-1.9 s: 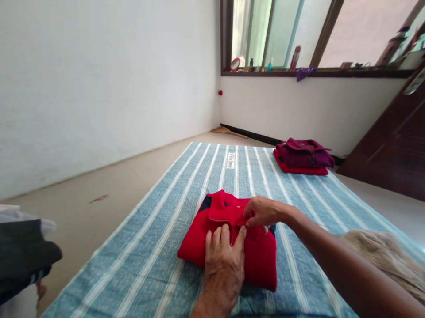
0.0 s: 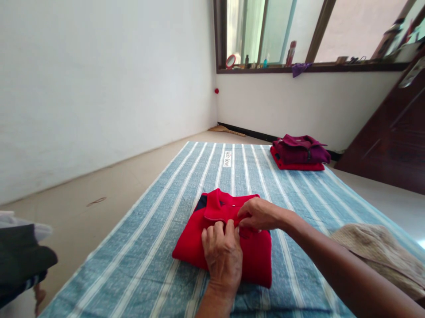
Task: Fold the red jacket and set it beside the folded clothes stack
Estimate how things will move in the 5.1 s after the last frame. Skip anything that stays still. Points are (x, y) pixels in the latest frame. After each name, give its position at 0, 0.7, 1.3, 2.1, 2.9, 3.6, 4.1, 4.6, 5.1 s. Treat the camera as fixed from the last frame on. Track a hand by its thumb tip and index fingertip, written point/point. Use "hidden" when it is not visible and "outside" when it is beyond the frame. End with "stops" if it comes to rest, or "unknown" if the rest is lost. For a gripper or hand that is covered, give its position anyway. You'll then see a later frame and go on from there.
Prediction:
left hand: (233, 227)/(232, 223) (232, 228)/(232, 225) (227, 233)/(226, 221) (210, 226)/(211, 217) (213, 230)/(215, 224) (217, 236)/(220, 228) (188, 217)/(187, 221) (199, 207)/(195, 219) (202, 211)/(202, 215)
right hand: (244, 225)/(246, 232) (242, 226)/(245, 233) (239, 223)/(236, 223) (220, 214)/(226, 221) (218, 223)/(226, 223) (257, 204)/(256, 210) (268, 230)/(271, 229) (259, 229)/(267, 237) (257, 230)/(264, 233)

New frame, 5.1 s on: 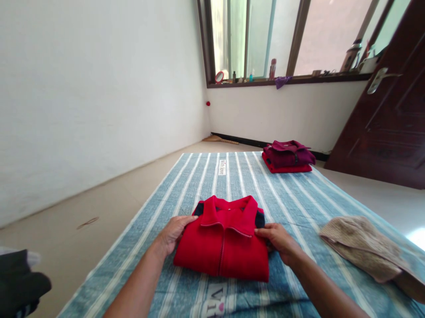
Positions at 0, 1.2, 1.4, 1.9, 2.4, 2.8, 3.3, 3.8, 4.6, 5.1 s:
red zip-up jacket: (224, 238) (236, 221) stops
left hand: (202, 218)/(201, 222) (214, 203)/(216, 204) (213, 205)/(213, 201) (213, 205)/(212, 200) (213, 205)/(214, 201) (213, 206)/(213, 202) (213, 205)/(213, 203) (207, 196)/(203, 196) (218, 195)/(217, 191) (215, 195)/(217, 190)
right hand: (254, 232)/(260, 234) (256, 197)/(256, 204) (254, 198)/(255, 201) (254, 199)/(254, 202) (253, 198)/(253, 201) stops

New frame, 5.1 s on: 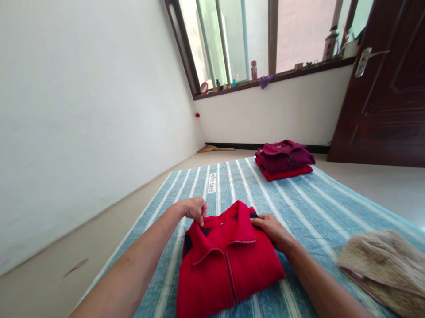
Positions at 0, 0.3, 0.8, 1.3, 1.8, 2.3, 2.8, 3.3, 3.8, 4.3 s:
left hand: (200, 227)/(203, 220) (200, 226)/(202, 219) (202, 225)/(202, 220) (204, 224)/(213, 222) (205, 222)/(212, 220) (215, 226)/(217, 221) (214, 224)/(215, 217) (213, 221)/(218, 220) (216, 220)/(221, 219) (221, 219)/(225, 217)

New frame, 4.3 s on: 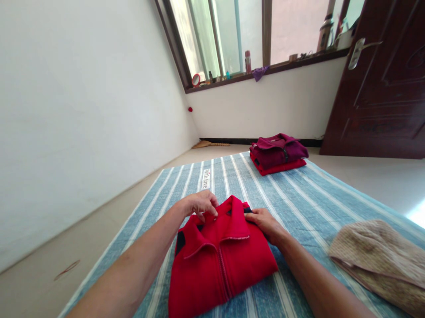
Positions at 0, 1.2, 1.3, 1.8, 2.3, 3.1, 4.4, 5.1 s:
left hand: (214, 217)/(218, 214) (223, 213)/(224, 211) (225, 213)/(226, 210) (229, 208)/(229, 208) (228, 205)/(232, 205) (233, 203)/(231, 203) (233, 202)/(238, 199) (231, 201)/(238, 198)

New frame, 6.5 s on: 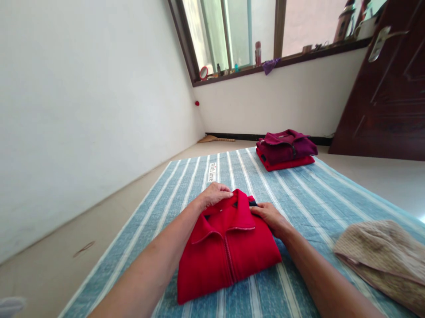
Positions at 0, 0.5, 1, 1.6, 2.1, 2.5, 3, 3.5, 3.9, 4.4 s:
left hand: (234, 196)/(232, 198) (234, 196)/(228, 202) (226, 197)/(225, 198) (217, 266)/(222, 267) (229, 286)/(232, 299) (231, 285)/(237, 292) (230, 283)/(238, 288) (232, 285)/(241, 289) (239, 281)/(242, 288) (235, 282)/(242, 288)
right hand: (247, 210)/(249, 214) (248, 210)/(249, 215) (249, 211)/(249, 214) (251, 212)/(252, 216) (250, 212)/(254, 217) (257, 211)/(262, 217) (236, 269)/(241, 280) (238, 264)/(241, 274) (240, 265)/(240, 275) (242, 263)/(241, 269)

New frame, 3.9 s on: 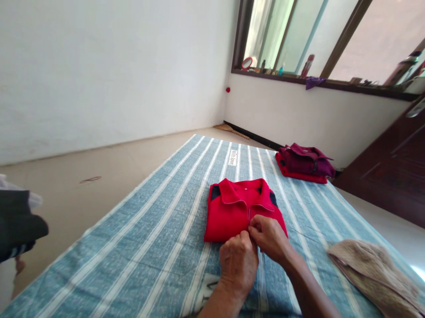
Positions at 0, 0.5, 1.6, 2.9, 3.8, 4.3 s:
left hand: (248, 240)/(249, 245) (246, 239)/(249, 246) (240, 246)/(245, 249) (248, 240)/(248, 241) (245, 239)/(248, 248) (248, 234)/(247, 237)
right hand: (252, 229)/(252, 235) (257, 228)/(255, 231) (254, 224)/(250, 225) (270, 225)/(267, 216) (257, 230)/(259, 213) (251, 228)/(253, 211)

